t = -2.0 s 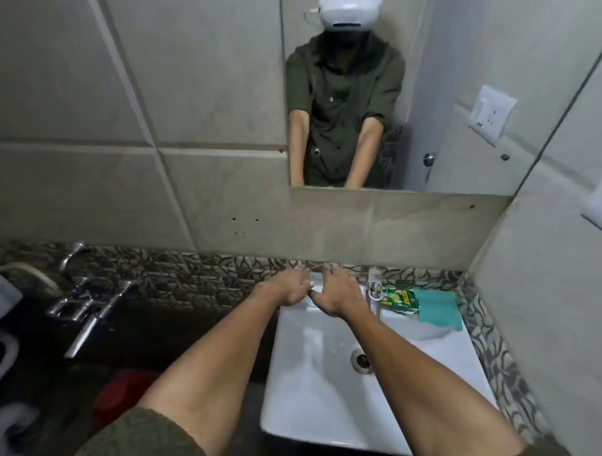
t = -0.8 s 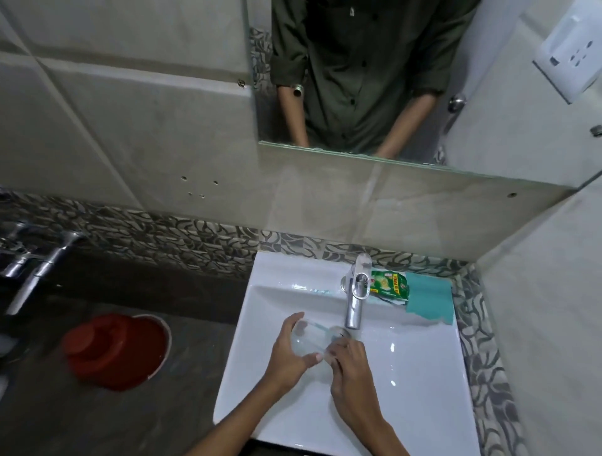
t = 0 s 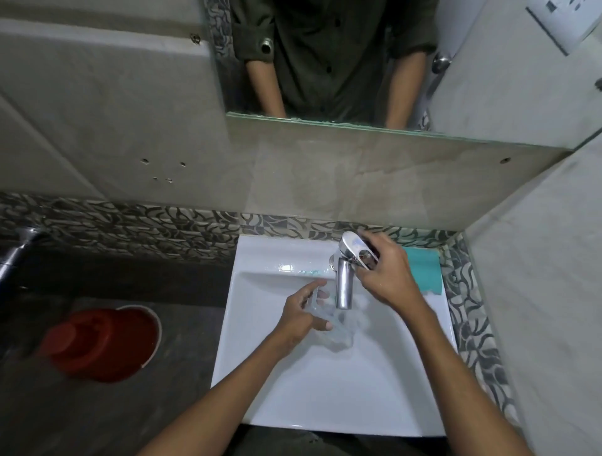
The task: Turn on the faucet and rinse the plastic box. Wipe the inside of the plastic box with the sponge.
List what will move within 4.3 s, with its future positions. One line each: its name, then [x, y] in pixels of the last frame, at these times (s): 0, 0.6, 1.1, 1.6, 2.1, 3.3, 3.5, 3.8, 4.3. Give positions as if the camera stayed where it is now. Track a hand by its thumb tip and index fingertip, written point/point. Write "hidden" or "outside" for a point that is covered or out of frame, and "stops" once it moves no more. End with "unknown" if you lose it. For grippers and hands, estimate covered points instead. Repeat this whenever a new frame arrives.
clear plastic box: [328, 316] [316, 314] [325, 322] [344, 330] [326, 327] [319, 320] [312, 321] [303, 324] [306, 337]
chrome faucet lever: [358, 249] [361, 253] [361, 253] [361, 253] [361, 253] [361, 253] [357, 255] [352, 261] [352, 261]
left hand: [329, 332]/[328, 285] [316, 296]/[320, 292] [325, 299]/[335, 315] [354, 334]/[350, 322] [323, 297]/[330, 305] [302, 298]/[328, 311] [296, 300]/[324, 313] [293, 303]/[312, 318] [316, 369]/[308, 318]
right hand: [357, 266]/[352, 244] [314, 309]/[314, 322] [331, 319]/[326, 326] [349, 322]/[345, 317] [330, 319]/[323, 324] [373, 290]/[361, 277] [364, 290]/[354, 289] [392, 287]/[375, 285] [431, 289]/[430, 272]

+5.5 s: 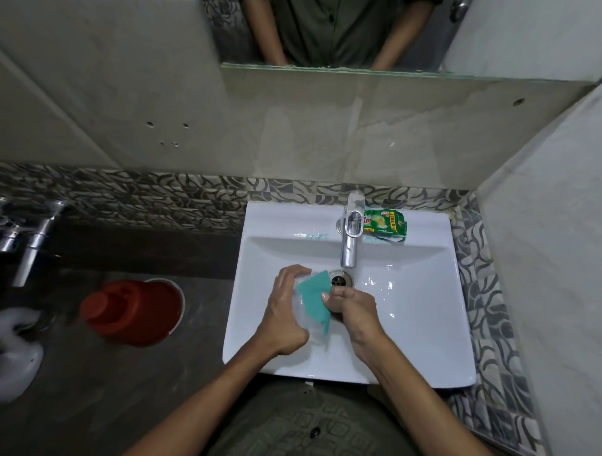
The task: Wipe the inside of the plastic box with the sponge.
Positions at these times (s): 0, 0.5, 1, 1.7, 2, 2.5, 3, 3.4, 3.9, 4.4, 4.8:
clear plastic box: [309, 306] [311, 310] [310, 305] [296, 287] [281, 286] [280, 280] [285, 279] [292, 283] [286, 292] [291, 293] [305, 288]
teal sponge cloth: [316, 296] [325, 285] [313, 283] [310, 284] [290, 284] [294, 292] [288, 294] [297, 281] [300, 294] [306, 287] [330, 267]
left hand: [311, 327]/[308, 274] [302, 333]/[316, 276] [314, 318]/[314, 283] [304, 303]/[301, 272] [285, 288]/[290, 276] [282, 284]/[288, 271] [283, 262]/[299, 277] [286, 265]/[292, 260] [278, 262]/[301, 282] [282, 272]/[292, 274] [291, 282]/[293, 291]
right hand: [323, 296]/[323, 292] [326, 275]/[322, 274] [319, 277]/[317, 287] [318, 277]/[312, 288] [300, 286]/[298, 301] [298, 299]/[299, 312] [308, 300]/[303, 301] [311, 278]/[311, 296] [312, 295]/[308, 301] [317, 291]/[321, 303] [338, 290]/[332, 296]

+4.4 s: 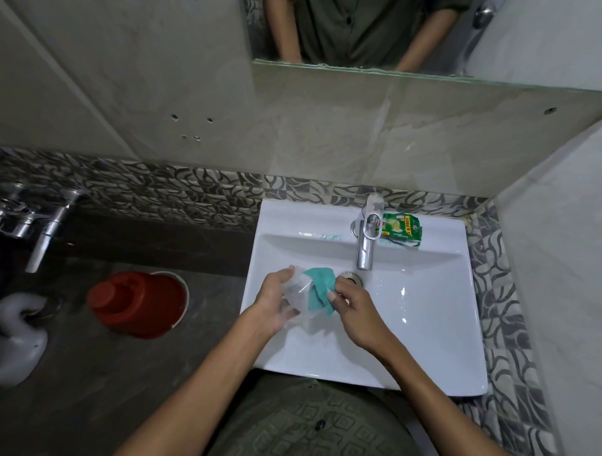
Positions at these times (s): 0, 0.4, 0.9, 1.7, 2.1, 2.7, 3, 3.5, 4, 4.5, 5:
clear plastic box: [303, 292] [319, 288] [306, 292] [299, 278] [300, 287] [297, 293] [288, 285] [278, 277] [281, 278] [269, 283] [279, 291]
teal sponge cloth: [321, 287] [345, 268] [305, 278] [327, 261] [312, 259] [304, 258] [306, 270] [285, 277] [297, 286] [286, 282] [278, 299]
left hand: [295, 271]/[305, 273] [305, 281]/[306, 290] [300, 291]/[309, 276] [289, 287]/[294, 277] [296, 300]/[305, 276] [301, 281]/[300, 279] [270, 268]/[274, 263] [262, 267]/[272, 266] [258, 273]/[268, 269] [255, 278]/[256, 277] [276, 280]/[275, 285]
right hand: [330, 291]/[333, 303] [351, 291]/[345, 298] [326, 298]/[311, 268] [327, 281]/[319, 291] [319, 266]/[311, 260] [320, 261]/[312, 276] [314, 279]/[309, 296] [299, 290]/[293, 277] [310, 293]/[306, 286] [299, 292]/[292, 287] [299, 304]/[293, 300]

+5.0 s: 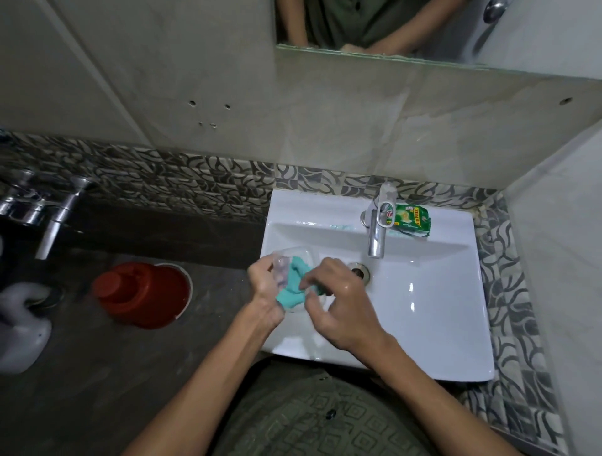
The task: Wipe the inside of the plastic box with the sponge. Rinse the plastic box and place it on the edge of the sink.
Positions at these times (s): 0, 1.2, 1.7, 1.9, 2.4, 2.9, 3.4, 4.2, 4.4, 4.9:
clear plastic box: [293, 277] [303, 272] [316, 268] [329, 276] [344, 280] [363, 278] [343, 276] [368, 285] [370, 289] [357, 273]
teal sponge cloth: [294, 283] [318, 254] [408, 268] [450, 225] stops
left hand: [289, 266]/[289, 271] [287, 245]/[308, 249] [294, 246]/[300, 254] [314, 259]/[324, 261] [340, 266]/[350, 262] [361, 267]/[372, 264] [324, 270]/[330, 267] [371, 270]/[378, 259] [375, 264]/[380, 261] [358, 260]/[355, 259]
right hand: [314, 288]/[309, 285] [324, 261]/[331, 268] [410, 273]/[413, 266] [453, 232]/[454, 221] [379, 215]/[392, 222] [404, 222]/[398, 209] [348, 252]/[338, 265] [380, 263]/[365, 262] [382, 264]/[369, 258] [355, 266]/[358, 259]

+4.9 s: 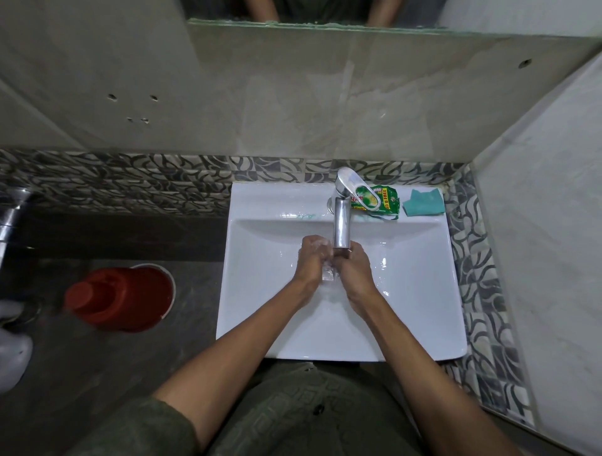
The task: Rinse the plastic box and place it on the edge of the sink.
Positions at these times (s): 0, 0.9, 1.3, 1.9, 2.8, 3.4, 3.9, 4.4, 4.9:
clear plastic box: [328, 263] [321, 258] [320, 257] [327, 268] [322, 261] [327, 258] [322, 274] [308, 286] [266, 256]
chrome faucet lever: [358, 188] [358, 188] [358, 188] [358, 188] [358, 188] [348, 195] stops
left hand: [328, 249]/[325, 248] [302, 243]/[320, 247] [303, 243]/[324, 248] [319, 239]/[330, 254] [315, 244]/[337, 250] [313, 244]/[339, 257] [320, 271]/[325, 257] [312, 310]/[316, 268] [241, 242]/[258, 239]
right hand: [324, 258]/[327, 249] [300, 273]/[306, 286] [300, 262]/[306, 267] [332, 258]/[327, 256] [316, 283]/[311, 279] [357, 215]/[355, 226] [328, 272]/[316, 269] [323, 273]/[326, 260] [281, 259]/[292, 232]

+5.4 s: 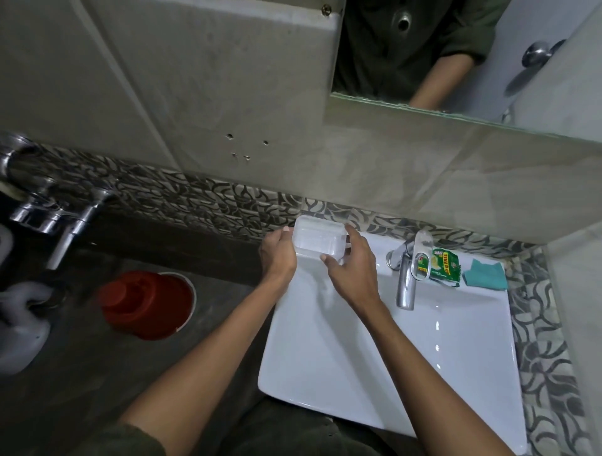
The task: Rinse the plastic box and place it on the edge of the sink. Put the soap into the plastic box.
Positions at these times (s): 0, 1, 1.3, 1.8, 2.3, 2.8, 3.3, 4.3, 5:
soap bar in green wrapper: [442, 266] [442, 266] [442, 266] [449, 260] [447, 256] [491, 281] [468, 270] [315, 224] [318, 231]
left hand: [285, 229]/[298, 241] [364, 310]/[378, 304] [428, 327]/[450, 322] [462, 274]/[430, 258] [453, 273]/[432, 258] [469, 281]/[463, 263] [428, 250]/[435, 259] [300, 228]/[306, 224] [310, 215]/[313, 230]
right hand: [324, 255]/[347, 224] [404, 325]/[401, 310] [462, 301]/[463, 285] [452, 272]/[465, 282] [443, 264]/[455, 275] [485, 290]/[493, 279] [471, 276]/[468, 262] [316, 227]/[325, 234] [314, 253]/[322, 253]

